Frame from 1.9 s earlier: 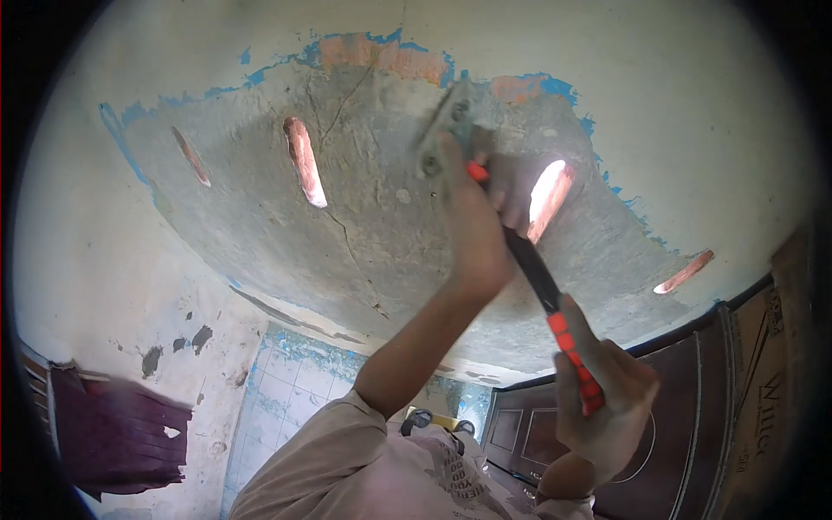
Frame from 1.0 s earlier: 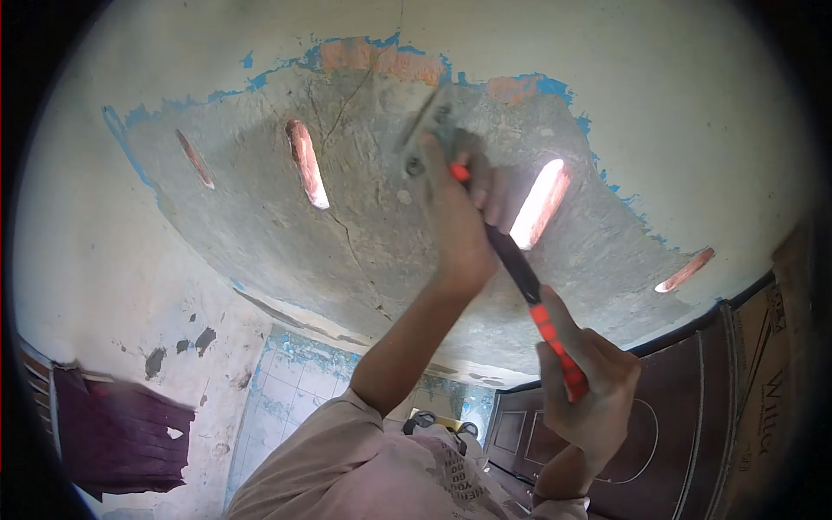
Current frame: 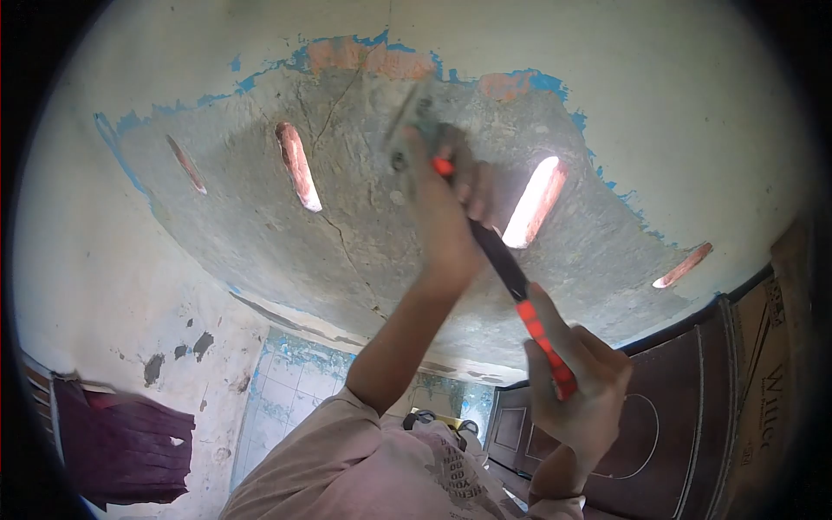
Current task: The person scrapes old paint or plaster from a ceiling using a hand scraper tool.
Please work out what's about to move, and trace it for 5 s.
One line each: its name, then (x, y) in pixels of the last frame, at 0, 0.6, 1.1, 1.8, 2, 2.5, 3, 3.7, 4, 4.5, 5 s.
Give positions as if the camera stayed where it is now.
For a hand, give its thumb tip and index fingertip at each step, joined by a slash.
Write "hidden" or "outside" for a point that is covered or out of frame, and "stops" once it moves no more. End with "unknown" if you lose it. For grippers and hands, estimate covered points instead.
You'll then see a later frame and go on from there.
scraper with red and black handle: (486, 237) (503, 247) (492, 240) (512, 241) (527, 248) (515, 237) (491, 220) (464, 217) (480, 225) (452, 213) (437, 210)
left hand: (399, 127)/(450, 160) (418, 133)/(470, 169) (406, 127)/(460, 163) (424, 130)/(478, 165) (442, 131)/(489, 168) (429, 130)/(471, 155) (396, 120)/(443, 137) (378, 121)/(422, 139) (395, 124)/(443, 154) (354, 115)/(410, 143) (341, 118)/(397, 135)
right hand: (540, 347)/(541, 290) (549, 356)/(552, 298) (547, 355)/(545, 294) (565, 357)/(568, 296) (568, 354)/(578, 297) (572, 341)/(571, 284) (561, 328)/(554, 267) (546, 335)/(530, 269) (547, 346)/(538, 279) (529, 332)/(514, 262) (523, 335)/(503, 262)

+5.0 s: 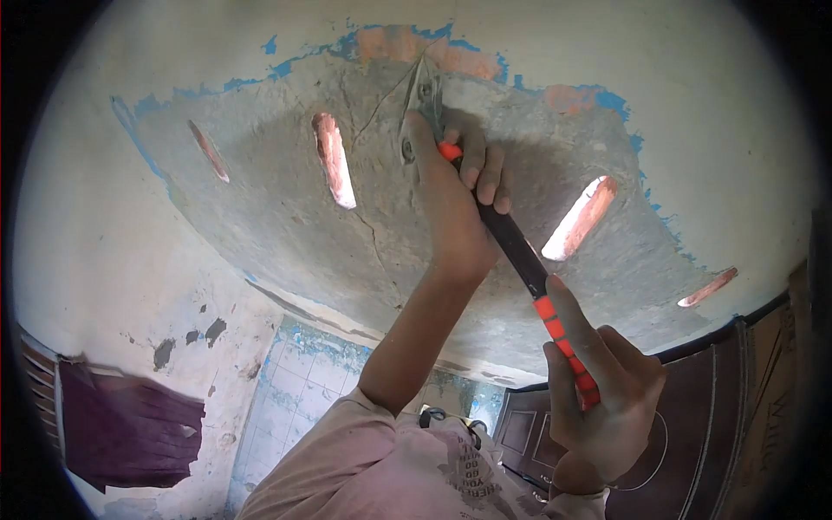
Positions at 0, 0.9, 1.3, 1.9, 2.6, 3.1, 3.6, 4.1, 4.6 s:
scraper with red and black handle: (502, 227) (505, 225) (507, 225) (518, 249) (554, 307) (573, 263) (632, 274) (640, 281) (641, 277)
left hand: (396, 115)/(457, 140) (399, 115)/(456, 138) (404, 112)/(457, 139) (450, 145)/(497, 190) (550, 267)/(569, 290) (576, 208)/(595, 229) (606, 203)/(624, 214) (611, 199)/(620, 210) (595, 188)/(616, 210)
right hand: (573, 358)/(565, 287) (577, 352)/(572, 283) (575, 351)/(568, 284) (549, 357)/(568, 300) (535, 384)/(545, 366) (561, 358)/(570, 321) (651, 364)/(659, 324) (661, 362)/(670, 321) (664, 358)/(675, 314)

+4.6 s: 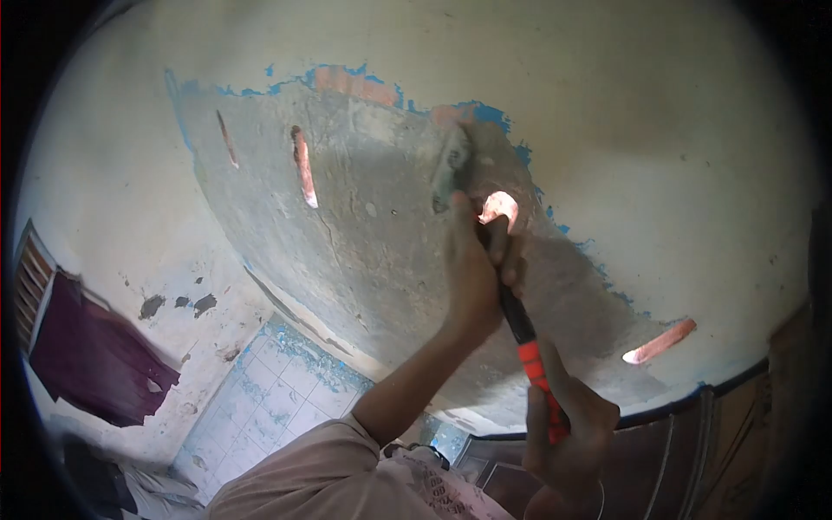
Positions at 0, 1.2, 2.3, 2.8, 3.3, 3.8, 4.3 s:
scraper with red and black handle: (503, 283) (494, 264) (496, 276) (480, 292) (440, 275) (441, 276) (459, 290)
left hand: (459, 192)/(488, 216) (448, 179)/(486, 203) (451, 178)/(493, 197) (461, 197)/(488, 216) (433, 177)/(460, 202) (430, 171)/(445, 203) (440, 176)/(457, 213)
right hand: (537, 387)/(548, 334) (523, 396)/(537, 341) (526, 408)/(546, 346) (484, 420)/(511, 369) (438, 422)/(464, 362) (448, 425)/(468, 356) (472, 427)/(494, 360)

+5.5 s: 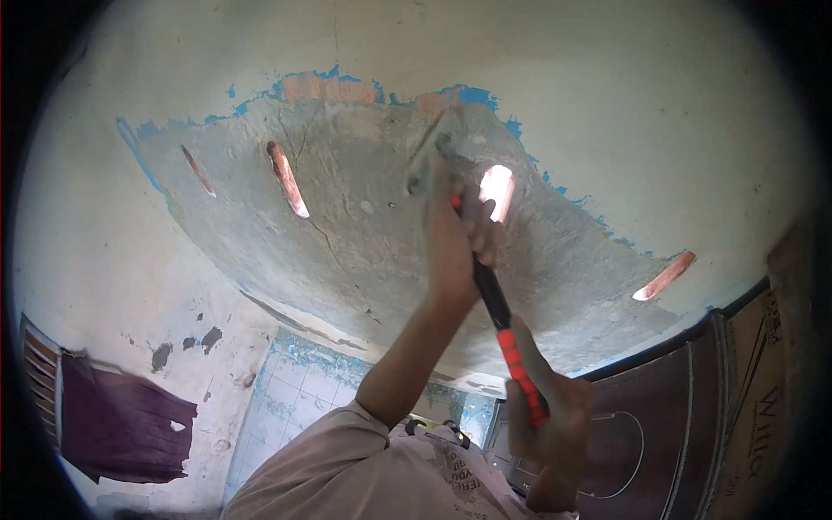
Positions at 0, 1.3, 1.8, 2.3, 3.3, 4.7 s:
scraper with red and black handle: (481, 266) (457, 300) (469, 261) (468, 275) (457, 285) (471, 281)
left hand: (437, 160)/(460, 194) (442, 265)/(463, 278) (449, 210)/(475, 220) (449, 187)/(473, 217) stops
right hand: (511, 384)/(526, 318) (482, 370)/(478, 334) (492, 348)/(496, 302) (495, 376)/(505, 323) (487, 377)/(498, 326) (505, 373)/(515, 321)

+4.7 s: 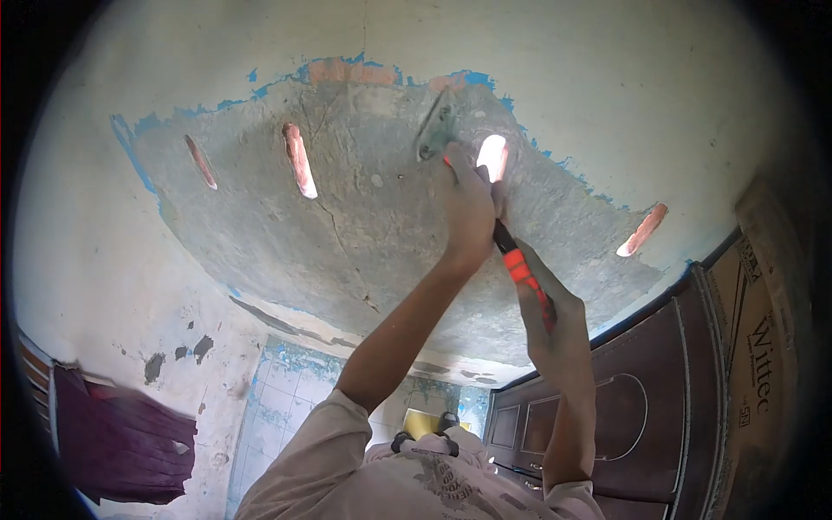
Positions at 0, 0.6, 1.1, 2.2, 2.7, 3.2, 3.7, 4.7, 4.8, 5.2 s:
scraper with red and black handle: (487, 216) (487, 212) (494, 206) (487, 236) (470, 218) (444, 204) (429, 197) (523, 214) (533, 208) (541, 190)
left hand: (461, 146)/(478, 167) (457, 143)/(474, 162) (461, 136)/(480, 154) (467, 269)/(472, 259) (483, 302)/(487, 292) (447, 279)/(457, 282) (419, 278)/(420, 294) (494, 196)/(490, 198) (505, 213)/(505, 195) (525, 171)/(519, 165)
right hand: (525, 292)/(526, 247) (527, 286)/(526, 237) (535, 281)/(533, 235) (493, 272)/(483, 250) (465, 166)/(461, 171) (455, 131)/(430, 157) (451, 124)/(426, 152) (566, 287)/(561, 255) (579, 279)/(573, 247) (623, 269)/(612, 251)

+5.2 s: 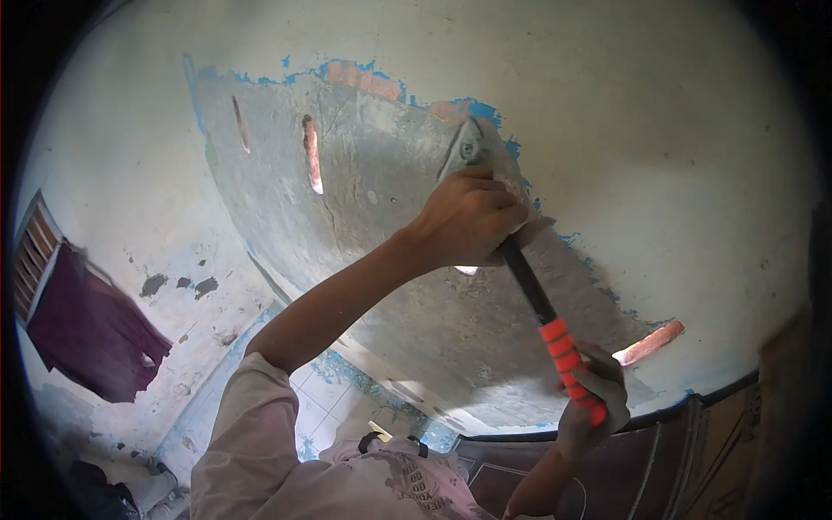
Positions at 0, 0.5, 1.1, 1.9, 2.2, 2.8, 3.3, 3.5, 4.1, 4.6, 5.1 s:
scraper with red and black handle: (517, 263) (516, 255) (466, 255) (465, 262) (456, 256) (481, 268) (458, 256) (486, 268) (433, 235) (457, 245) (479, 263)
left hand: (516, 235)/(507, 225) (516, 239)/(513, 216) (497, 232)/(466, 230) (480, 238)/(465, 226) (479, 235)/(464, 222) (489, 246)/(479, 232) (483, 227)/(464, 215) (493, 242)/(477, 225) (474, 203)/(451, 203) (470, 229)/(471, 211) (485, 238)/(489, 220)
right hand: (578, 394)/(578, 366) (626, 383)/(572, 412) (538, 407)/(490, 435) (521, 418)/(480, 437) (512, 408)/(471, 429) (539, 410)/(489, 430) (525, 395)/(482, 422) (558, 413)/(506, 434) (491, 365)/(458, 390) (509, 377)/(472, 409) (552, 401)/(496, 426)

